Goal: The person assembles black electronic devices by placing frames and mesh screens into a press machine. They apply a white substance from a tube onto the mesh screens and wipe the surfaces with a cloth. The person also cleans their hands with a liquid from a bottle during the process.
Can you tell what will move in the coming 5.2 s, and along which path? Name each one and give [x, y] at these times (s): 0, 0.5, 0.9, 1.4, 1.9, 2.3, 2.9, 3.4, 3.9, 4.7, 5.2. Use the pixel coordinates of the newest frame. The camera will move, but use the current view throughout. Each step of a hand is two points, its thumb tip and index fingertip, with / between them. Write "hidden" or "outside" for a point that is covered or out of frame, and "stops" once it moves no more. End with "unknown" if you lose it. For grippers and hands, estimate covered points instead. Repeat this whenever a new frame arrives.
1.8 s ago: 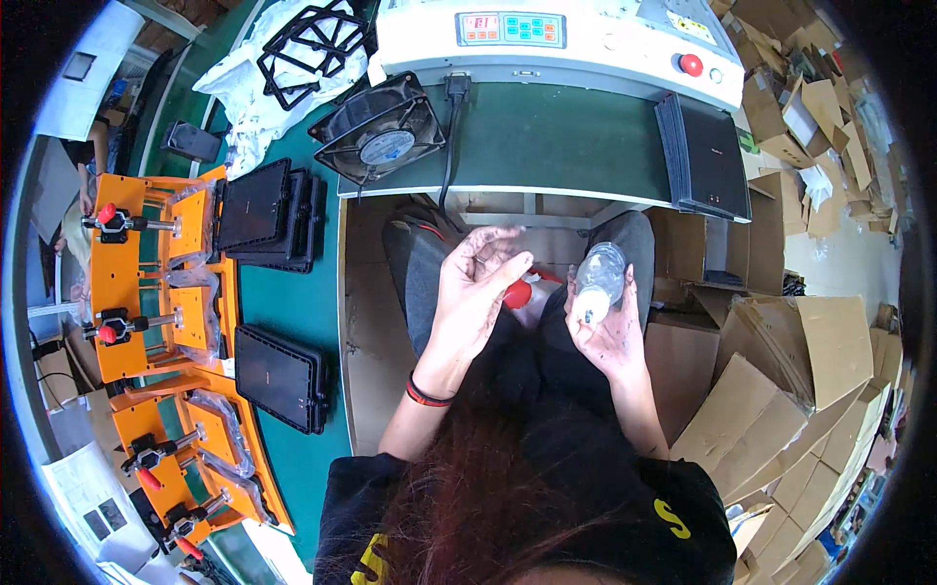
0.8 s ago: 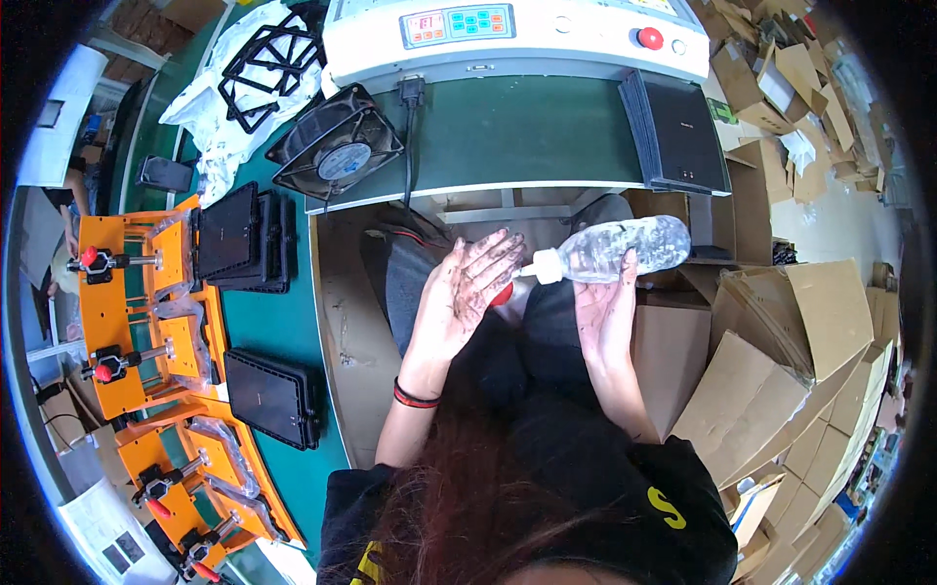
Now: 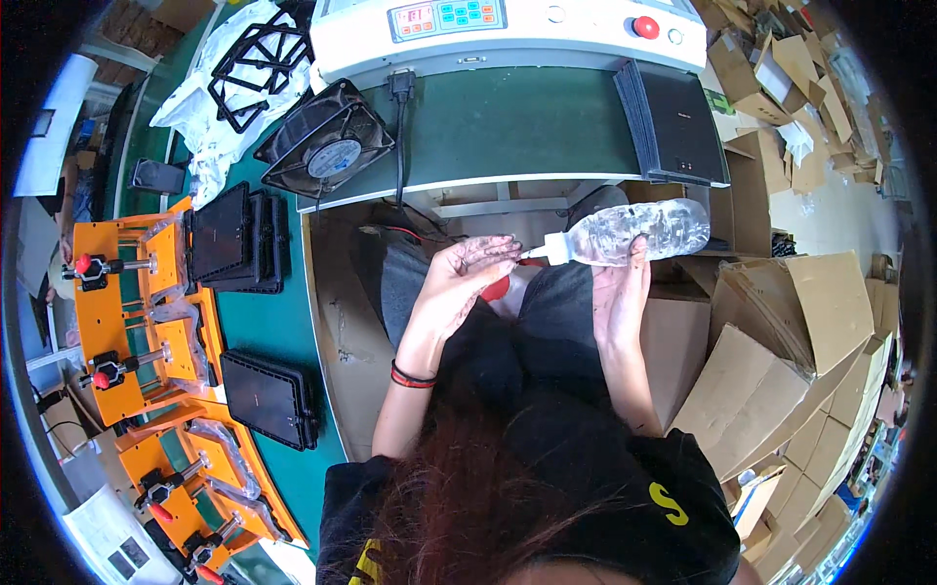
clear plastic bottle with white nozzle cap: [631, 234] [601, 250] [592, 248] [598, 250] [593, 249] [582, 250] [557, 262] [295, 74] [237, 148] [221, 140] [221, 140]
left hand: [499, 257]/[506, 240] [493, 235]/[495, 216] [463, 231]/[466, 224] [467, 233]/[478, 225] [459, 235]/[458, 240] [465, 247]/[467, 240] [458, 251]/[465, 238] [467, 242]/[482, 244] [413, 227]/[435, 227] [355, 269]/[386, 188] [432, 223]/[457, 155]
right hand: [642, 243]/[627, 220] [634, 245]/[591, 237] [627, 243]/[590, 234] [631, 243]/[591, 237] [628, 242]/[584, 236] [617, 239]/[574, 236] [599, 248]/[551, 245] outside/[278, 65] [228, 131]/[250, 164] [378, 249]/[369, 170] [459, 238]/[477, 148]

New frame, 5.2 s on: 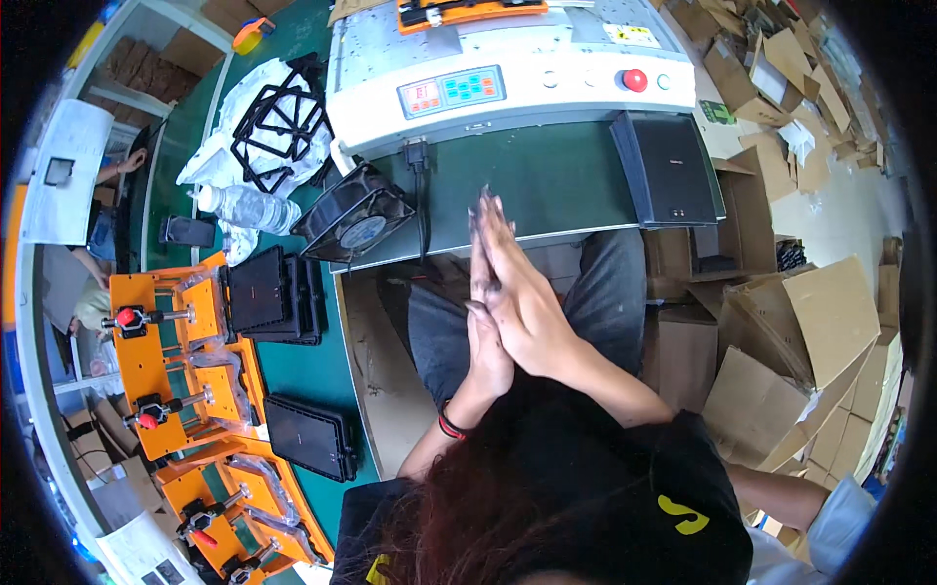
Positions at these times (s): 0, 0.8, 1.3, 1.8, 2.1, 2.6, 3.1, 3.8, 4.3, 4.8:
clear plastic bottle with white nozzle cap: [252, 208] [252, 208] [208, 213] [453, 341] [467, 347] [459, 344] [458, 342] [452, 337] [327, 347] [248, 187]
left hand: [453, 300]/[469, 230] [186, 281]/[185, 252] [198, 191]/[185, 200] [500, 342]/[456, 306] [516, 346]/[474, 325] [507, 340]/[465, 322] [512, 338]/[458, 320] [506, 330]/[454, 320] [323, 339]/[310, 317] [243, 175]/[234, 182]
right hand: [476, 308]/[486, 227] [505, 251]/[431, 281] [555, 242]/[495, 248] [574, 251]/[527, 256] [566, 267]/[524, 270] [558, 269]/[529, 269] [550, 268]/[530, 266] [545, 272]/[525, 271] [546, 257]/[533, 263] [527, 270]/[529, 273]

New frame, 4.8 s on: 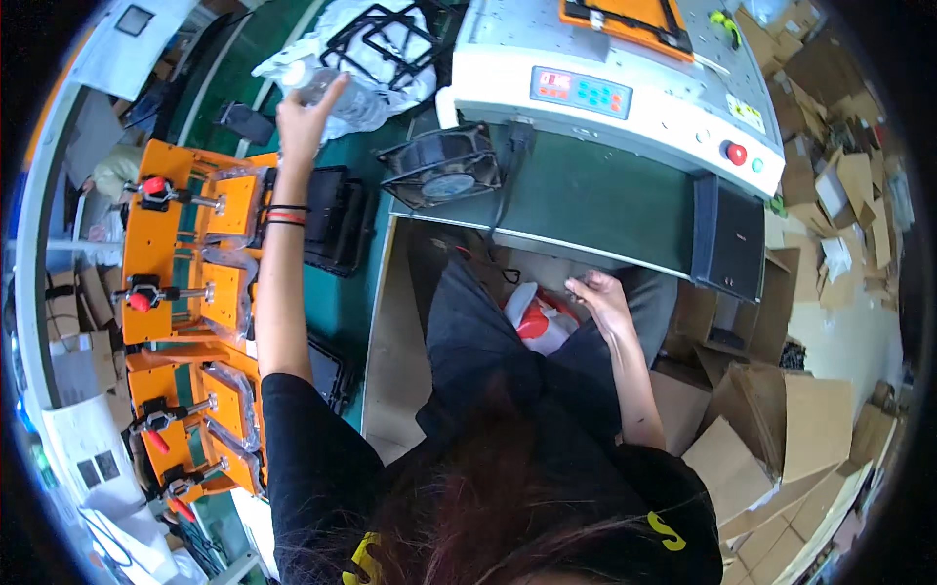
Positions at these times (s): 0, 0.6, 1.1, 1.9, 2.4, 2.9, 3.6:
clear plastic bottle with white nozzle cap: [337, 97] [340, 127] stops
left hand: [338, 82]/[322, 87] [412, 262]/[384, 217] [522, 294]/[538, 268] [503, 283]/[532, 262] [497, 272]/[547, 275] [517, 319]/[520, 324] [526, 280]/[550, 296]
right hand: [571, 279]/[571, 282] [583, 282]/[559, 267] [531, 319]/[546, 278] [518, 323]/[537, 273] [526, 347]/[532, 292] [536, 361]/[529, 326] [582, 320]/[540, 302]

